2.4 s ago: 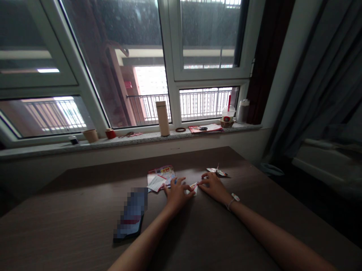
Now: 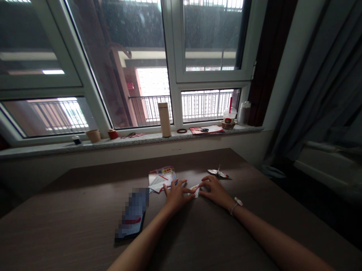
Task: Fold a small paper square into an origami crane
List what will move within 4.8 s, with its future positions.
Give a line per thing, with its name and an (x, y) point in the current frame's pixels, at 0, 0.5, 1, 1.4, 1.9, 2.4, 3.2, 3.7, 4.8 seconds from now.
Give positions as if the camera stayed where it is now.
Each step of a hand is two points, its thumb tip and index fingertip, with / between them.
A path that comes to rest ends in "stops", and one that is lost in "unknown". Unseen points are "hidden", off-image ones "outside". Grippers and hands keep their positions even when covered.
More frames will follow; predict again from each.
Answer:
right hand: (199, 192)/(199, 187) (199, 195)/(199, 195) (201, 188)/(201, 188) (202, 185)/(201, 184) (202, 185)/(200, 184) (204, 184)/(203, 186) (202, 189)/(203, 187) (200, 197)/(203, 187) (203, 186)/(204, 185)

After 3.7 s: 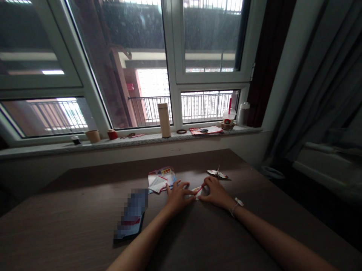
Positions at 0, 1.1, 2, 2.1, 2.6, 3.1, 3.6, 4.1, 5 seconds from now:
left hand: (195, 198)/(196, 194) (195, 198)/(196, 194) (194, 199)/(196, 193) (194, 198)/(196, 192) (194, 198)/(194, 191) (194, 198)/(193, 192) (194, 196)/(192, 193) (191, 194)/(192, 195) (191, 191)/(192, 193)
right hand: (200, 198)/(202, 187) (203, 187)/(204, 186) (204, 186)/(201, 183) (202, 188)/(199, 186) (198, 195)/(197, 192) (199, 195)/(196, 192) (197, 194)/(195, 195) (199, 194)/(197, 195) (197, 189)/(197, 190)

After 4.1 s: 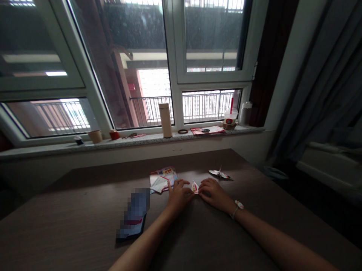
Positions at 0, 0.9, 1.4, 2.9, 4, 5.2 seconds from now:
left hand: (193, 194)/(193, 195) (193, 191)/(193, 194) (193, 190)/(193, 191) (194, 191)/(194, 190) (196, 191)/(194, 186) (194, 192)/(192, 188)
right hand: (201, 194)/(198, 195) (199, 189)/(199, 190) stops

